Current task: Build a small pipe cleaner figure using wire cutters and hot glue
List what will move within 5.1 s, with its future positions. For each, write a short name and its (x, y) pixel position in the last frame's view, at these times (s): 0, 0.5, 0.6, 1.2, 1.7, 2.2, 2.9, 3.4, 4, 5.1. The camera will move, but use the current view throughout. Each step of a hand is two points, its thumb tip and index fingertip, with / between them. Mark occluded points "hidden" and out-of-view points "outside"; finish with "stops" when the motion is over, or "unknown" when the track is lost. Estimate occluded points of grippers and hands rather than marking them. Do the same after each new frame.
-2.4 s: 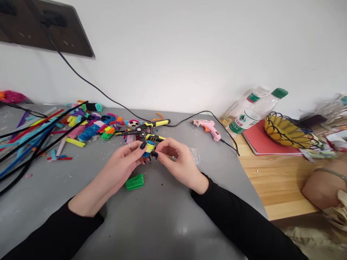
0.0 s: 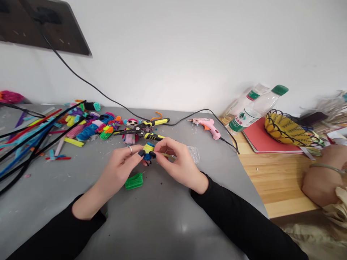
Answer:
yellow and blue pipe cleaner figure: (149, 151) (150, 152) (150, 152) (150, 151) (151, 152) (151, 151) (150, 150) (146, 147) (148, 150) (145, 145)
left hand: (148, 152)/(152, 160) (146, 155)/(150, 160) (146, 156)/(151, 160) (147, 149)/(146, 166) (150, 149)/(148, 165) (151, 146)/(149, 163) (154, 148)/(154, 142) (148, 142)/(150, 140) (149, 146)/(147, 146) (145, 142)/(144, 136)

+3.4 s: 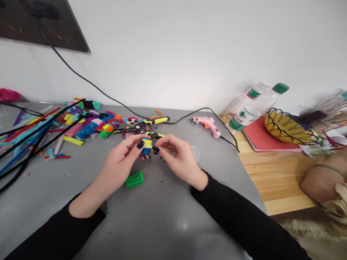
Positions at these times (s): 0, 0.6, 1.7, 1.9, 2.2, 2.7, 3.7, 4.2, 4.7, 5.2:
left hand: (148, 141)/(150, 139) (150, 145)/(147, 145) (145, 141)/(144, 135) (143, 141)/(144, 134) (144, 141)/(146, 135) (150, 144)/(147, 134) (153, 146)/(151, 143) (146, 141)/(144, 139) (149, 143)/(148, 139) (148, 143)/(148, 139)

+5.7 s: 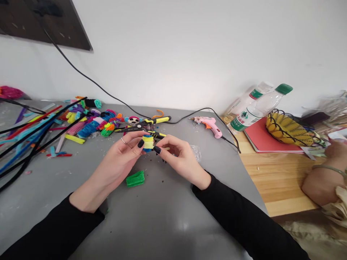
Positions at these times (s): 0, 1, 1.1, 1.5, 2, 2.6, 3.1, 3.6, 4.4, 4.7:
left hand: (148, 142)/(147, 134) (146, 139)/(144, 131) (146, 138)/(145, 133) (150, 141)/(147, 137) (154, 146)/(150, 138) (150, 143)/(149, 135) (153, 145)/(149, 137) stops
right hand: (156, 149)/(156, 151) (154, 147)/(154, 152) (156, 148)/(154, 152) (156, 149)/(154, 154) (156, 152)/(154, 155) (155, 150)/(155, 154) (154, 149)/(154, 155) (157, 150)/(155, 154) (152, 146)/(160, 151) (152, 148)/(163, 151)

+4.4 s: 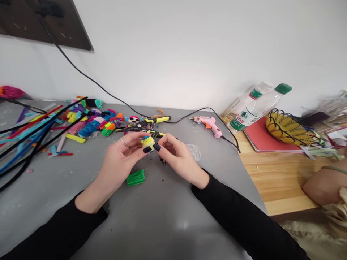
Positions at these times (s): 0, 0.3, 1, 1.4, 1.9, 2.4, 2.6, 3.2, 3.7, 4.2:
pink hot glue gun: (209, 123) (209, 123) (209, 123) (208, 122) (213, 117) (181, 120) (178, 122) stops
left hand: (153, 146)/(149, 136) (153, 146)/(148, 136) (152, 143)/(148, 133) (145, 140)/(144, 132) (145, 141)/(142, 133) (146, 140)/(144, 134) stops
right hand: (152, 146)/(160, 151) (151, 147)/(163, 150) (157, 141)/(162, 143) (206, 126)/(215, 126) (210, 122)/(218, 120) (182, 133)/(192, 125) (180, 135)/(189, 128) stops

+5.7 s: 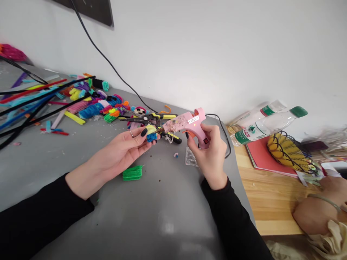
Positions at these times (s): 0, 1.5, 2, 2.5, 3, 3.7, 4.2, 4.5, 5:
yellow and blue pipe cleaner figure: (151, 133) (154, 135) (156, 135) (159, 139) (159, 141) (157, 141) (157, 141) (156, 143) (156, 145)
pink hot glue gun: (189, 123) (211, 126) (214, 127) stops
left hand: (152, 137)/(149, 129) (154, 135)/(155, 129) (160, 137)/(160, 125) (164, 141)/(162, 131) (167, 142)/(162, 132) (164, 142)/(164, 134) (165, 144)/(164, 134) (163, 143)/(164, 135) (161, 149)/(164, 141)
right hand: (189, 135)/(197, 131) (211, 130)/(216, 126) (160, 149)/(166, 134) (162, 147)/(160, 139) (163, 147)/(159, 141) (162, 147)/(157, 142) (162, 148)/(156, 141) (162, 149)/(155, 143) (161, 150)/(155, 146)

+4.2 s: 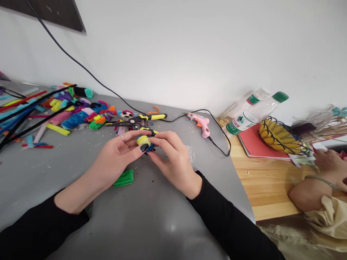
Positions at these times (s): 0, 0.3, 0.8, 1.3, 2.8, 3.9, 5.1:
yellow and blue pipe cleaner figure: (144, 142) (143, 144) (144, 146) (142, 146) (143, 146) (136, 138) (133, 137)
small clear plastic bag: (191, 152) (191, 152) (191, 152) (191, 152) (191, 152) (186, 153) (143, 155)
left hand: (152, 144)/(151, 135) (150, 144)/(152, 135) (149, 149)/(152, 141) (145, 149)/(147, 143) (152, 146)/(150, 139) (142, 140)/(141, 133) (138, 141)/(141, 134)
right hand: (151, 148)/(143, 142) (150, 149)/(143, 144) (149, 151)/(143, 148) (149, 151)/(143, 145) (149, 149)/(143, 145) (187, 141)/(184, 142) (166, 134)/(164, 134)

